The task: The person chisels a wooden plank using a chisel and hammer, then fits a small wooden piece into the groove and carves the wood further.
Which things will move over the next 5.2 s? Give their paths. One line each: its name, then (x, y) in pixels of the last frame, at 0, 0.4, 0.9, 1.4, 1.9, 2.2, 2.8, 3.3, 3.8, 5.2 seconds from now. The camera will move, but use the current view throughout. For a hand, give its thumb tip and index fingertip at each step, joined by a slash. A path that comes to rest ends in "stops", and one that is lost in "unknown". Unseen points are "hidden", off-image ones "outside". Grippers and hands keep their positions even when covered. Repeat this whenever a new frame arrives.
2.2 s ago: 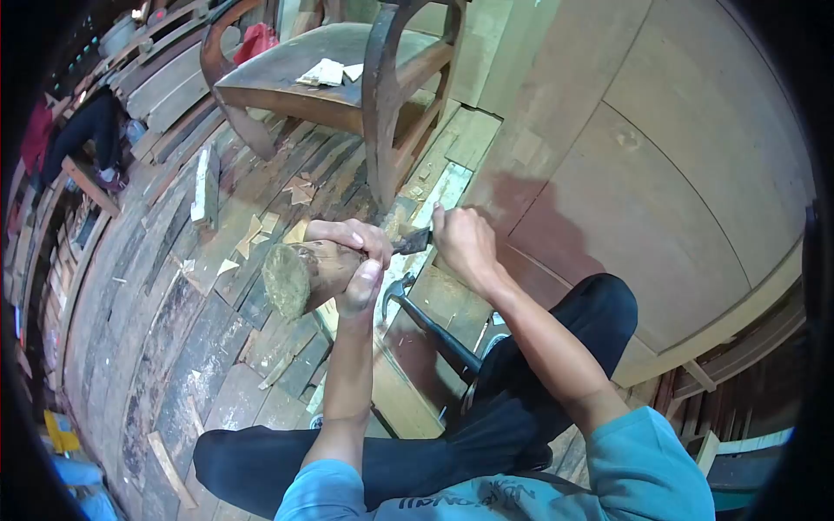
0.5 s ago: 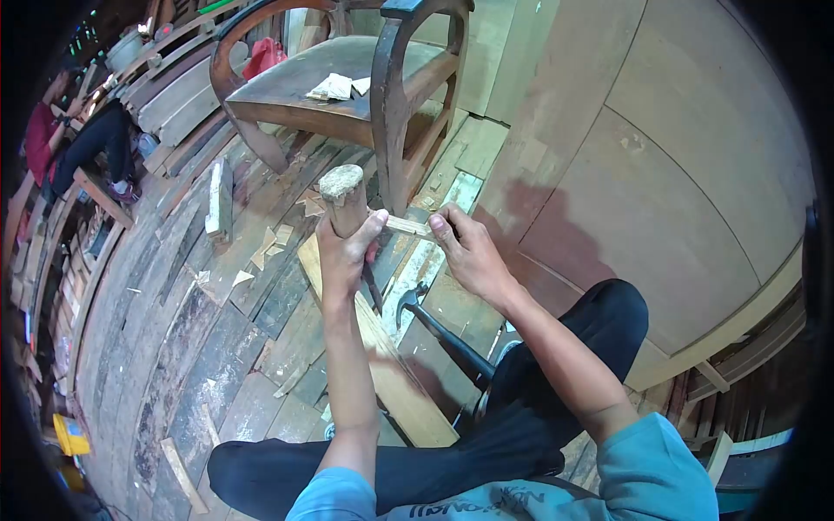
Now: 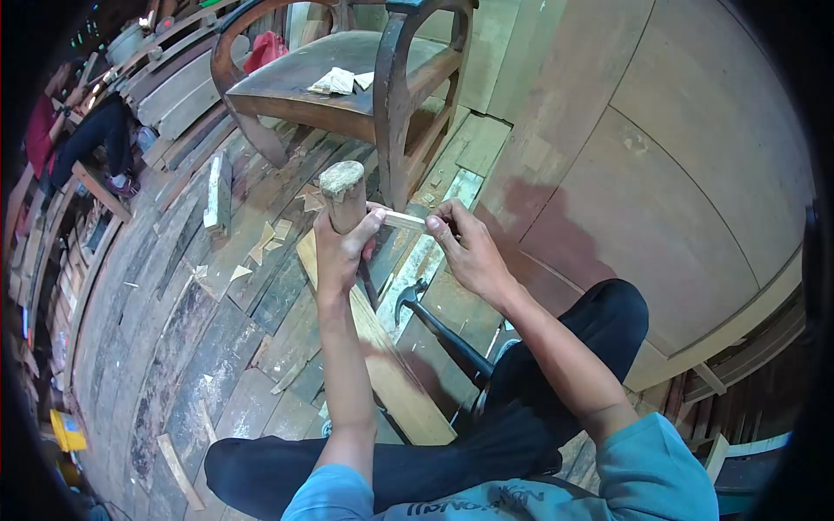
wooden-handled chisel: (354, 234) (281, 248) (311, 269) (326, 273) (320, 280) (319, 279) (315, 277) (317, 260) (310, 248) (304, 239)
claw hammer with black grip: (440, 332) (440, 332) (440, 332) (440, 332) (440, 332) (440, 332) (440, 332) (440, 332) (440, 332) (352, 269)
small wooden strip: (405, 221) (375, 284) (360, 309) (366, 308) (366, 305) (363, 304) (359, 301) (349, 285) (345, 277) (345, 277)
left hand: (381, 210)/(375, 208) (301, 213)/(291, 220) (315, 239)/(312, 248) (332, 252)/(327, 259) (316, 255)/(314, 262) (318, 255)/(314, 263) (315, 254)/(312, 262) (320, 240)/(313, 247) (315, 230)/(309, 236) (318, 233)/(312, 232)
right hand: (428, 221)/(436, 222) (384, 283)/(387, 291) (374, 307)/(374, 299) (374, 305)/(374, 302) (372, 302)/(372, 301) (370, 302)/(371, 300) (366, 300)/(368, 294) (355, 282)/(354, 276) (368, 265)/(375, 250) (358, 285)/(375, 287)

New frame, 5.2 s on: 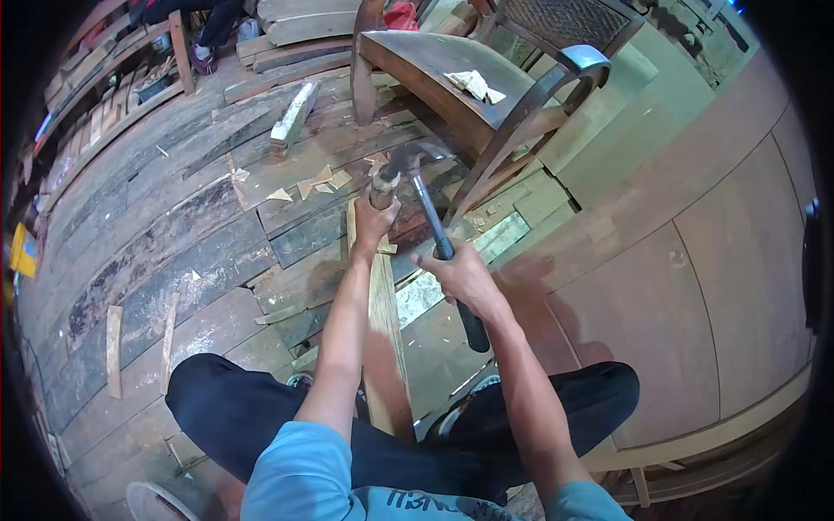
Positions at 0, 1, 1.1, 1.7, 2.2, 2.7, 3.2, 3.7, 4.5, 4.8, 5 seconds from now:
claw hammer with black grip: (440, 241) (481, 215) (471, 227) (588, 181) (460, 242) (586, 172) (460, 247) (584, 188) (512, 196) (466, 242) (461, 242)
right hand: (428, 258)/(441, 268) (467, 238)/(481, 260) (461, 246)/(475, 265) (512, 200)/(509, 212) (452, 258)/(463, 275) (533, 160)/(531, 180) (453, 263)/(465, 278) (574, 160)/(571, 186) (493, 207)/(498, 220) (469, 259)/(478, 267) (449, 261)/(461, 280)

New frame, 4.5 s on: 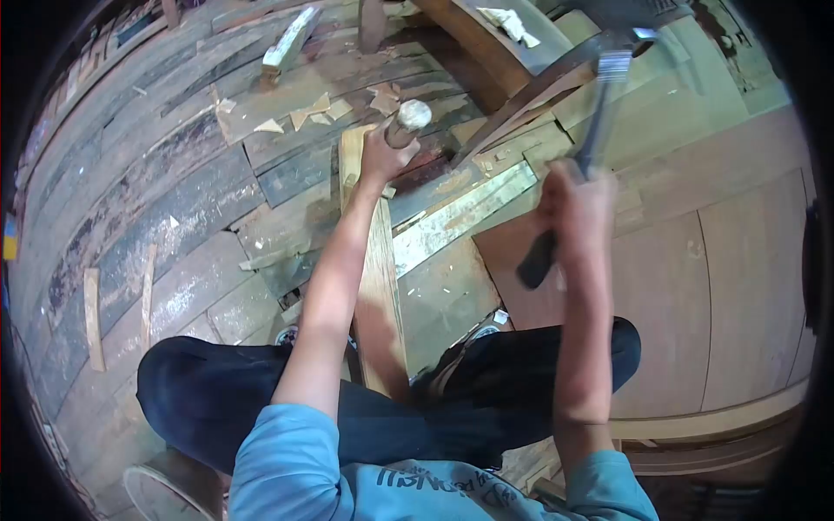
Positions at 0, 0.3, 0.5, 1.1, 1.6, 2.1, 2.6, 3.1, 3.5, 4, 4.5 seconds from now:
wooden-handled chisel: (399, 134) (400, 135) (396, 137) (385, 134) (365, 128) (429, 118) (465, 130) (454, 132) (389, 113) (472, 136) (481, 140)
claw hammer with black grip: (584, 159) (502, 196) (496, 195) (485, 198) (465, 268) (472, 289) (485, 285) stops
small wooden strip: (387, 191) (387, 191) (387, 191) (387, 191) (392, 181) (476, 181) (481, 213) (485, 212) (496, 200) (521, 178) (529, 174)
left hand: (416, 140)/(408, 123) (415, 145)/(408, 128) (411, 142)/(408, 130) (406, 137)/(397, 129) (381, 107)/(370, 122) (439, 97)/(433, 101) (472, 106)/(468, 114) (449, 101)/(452, 110) (362, 73)/(370, 85) (506, 145)/(493, 142) (511, 160)/(499, 148)
right hand: (546, 163)/(550, 179) (498, 213)/(508, 224) (477, 214)/(488, 237) (467, 218)/(477, 232) (455, 272)/(458, 281) (478, 246)/(469, 254) (489, 213)/(474, 221) (489, 212)/(477, 221) (498, 212)/(481, 216) (516, 199)/(504, 190) (529, 197)/(507, 194)

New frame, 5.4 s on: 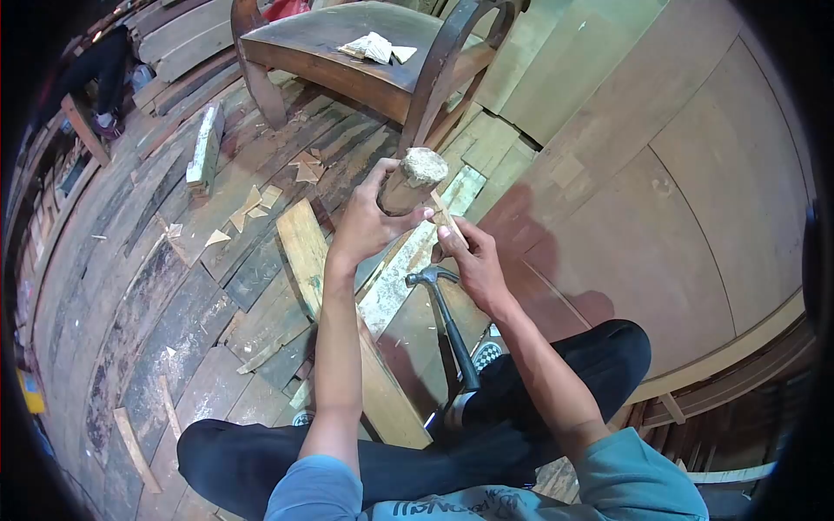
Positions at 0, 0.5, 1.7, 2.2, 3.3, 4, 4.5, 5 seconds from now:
wooden-handled chisel: (401, 198) (305, 182) (321, 256) (319, 256) (280, 184) (291, 185) stops
claw hammer with black grip: (450, 326) (450, 326) (449, 324) (448, 323) (415, 214) (402, 12) (405, 52) (415, 56)
small wooden strip: (448, 220) (387, 311) (306, 239) stops
left hand: (432, 211)/(409, 169) (338, 182)/(316, 166) (340, 236)/(331, 241) (337, 240)/(328, 243) (296, 179)/(288, 177) (305, 182)/(294, 174) stops
right hand: (441, 230)/(428, 224) (394, 318)/(389, 314) (442, 325)/(449, 310) (445, 325)/(448, 311) (407, 235)/(419, 239) (355, 55)/(363, 81) (382, 69)/(388, 92) (373, 24)/(382, 54)

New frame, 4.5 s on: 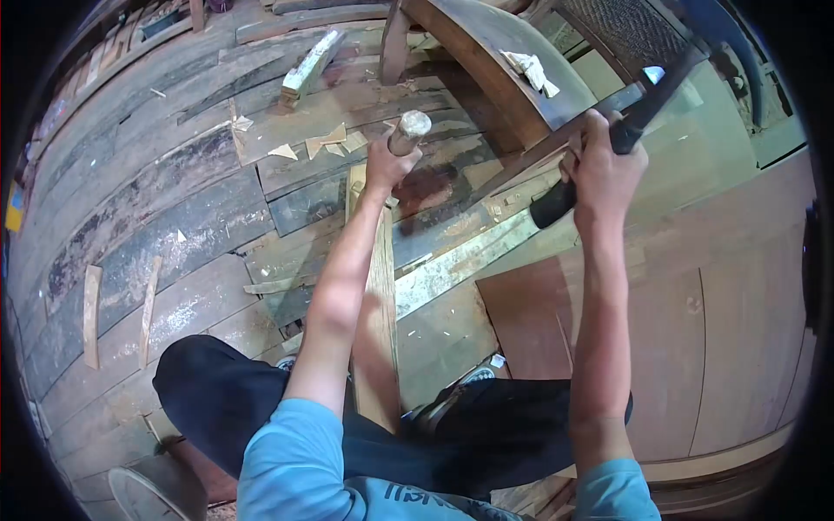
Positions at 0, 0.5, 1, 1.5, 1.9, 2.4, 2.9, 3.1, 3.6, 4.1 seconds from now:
wooden-handled chisel: (401, 143) (403, 139) (402, 134) (398, 133) (396, 132) (393, 133) (366, 132) (349, 144) (460, 197) (462, 229)
claw hammer with black grip: (632, 128) (639, 150) (612, 155) (543, 164) (596, 144) (556, 152) (532, 291) (485, 332) (463, 360) (454, 369)
small wooden strip: (391, 201) (391, 201) (391, 201) (391, 201) (391, 201) (391, 201) (391, 201) (369, 201) (512, 262) (482, 328)
left hand: (417, 149)/(409, 131) (416, 146)/(409, 134) (417, 144)/(408, 131) (414, 141)/(404, 127) (412, 140)/(402, 130) (405, 136)/(396, 125) (391, 131)/(382, 131) (373, 127)/(364, 132) (427, 155)/(439, 162) (430, 182)/(442, 190)
right hand: (588, 115)/(583, 134) (622, 91)/(617, 117) (610, 112)/(598, 129) (552, 140)/(549, 150) (604, 102)/(593, 109) (563, 126)/(558, 137) (515, 310)/(522, 316) (469, 343)/(473, 347) (469, 335)/(470, 335) (501, 325)/(506, 294)

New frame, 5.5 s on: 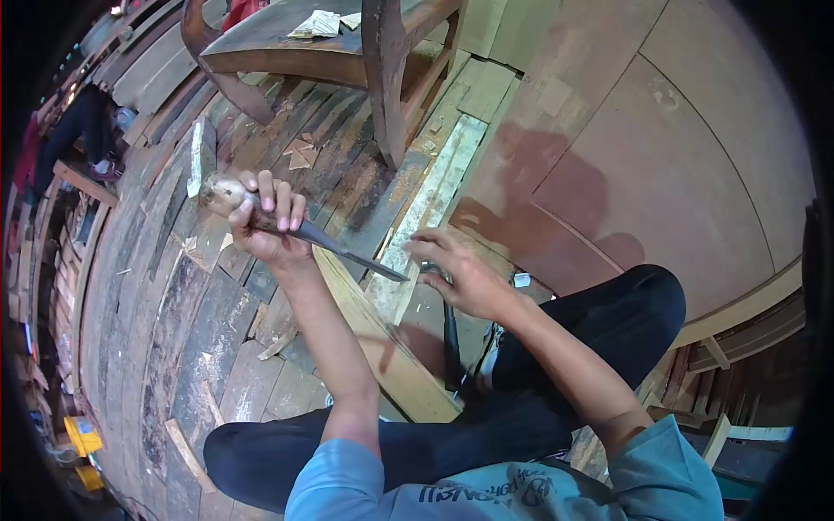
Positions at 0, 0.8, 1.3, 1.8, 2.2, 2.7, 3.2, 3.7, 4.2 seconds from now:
wooden-handled chisel: (300, 229) (314, 222) (312, 224) (274, 229) (356, 198) (400, 207) (408, 209) (309, 210) (243, 245)
small wooden strip: (408, 284) (429, 253) (412, 282) (416, 261) (424, 245) (444, 237) (451, 235) (422, 224) (348, 270)
left hand: (240, 206)/(253, 187) (223, 206)/(263, 186) (238, 183)/(269, 177) (275, 186)/(277, 183) (393, 210)/(380, 187) (433, 237)/(410, 179) (444, 233)/(430, 185) (343, 185)/(325, 174) (234, 192)/(235, 206)
right hand: (426, 280)/(412, 242) (414, 288)/(409, 278) (412, 318)/(409, 311) (422, 296)/(413, 291) (425, 270)/(416, 279) (434, 257)/(424, 255) (441, 250)/(440, 230) (437, 240)/(435, 237) (354, 275)/(355, 265)

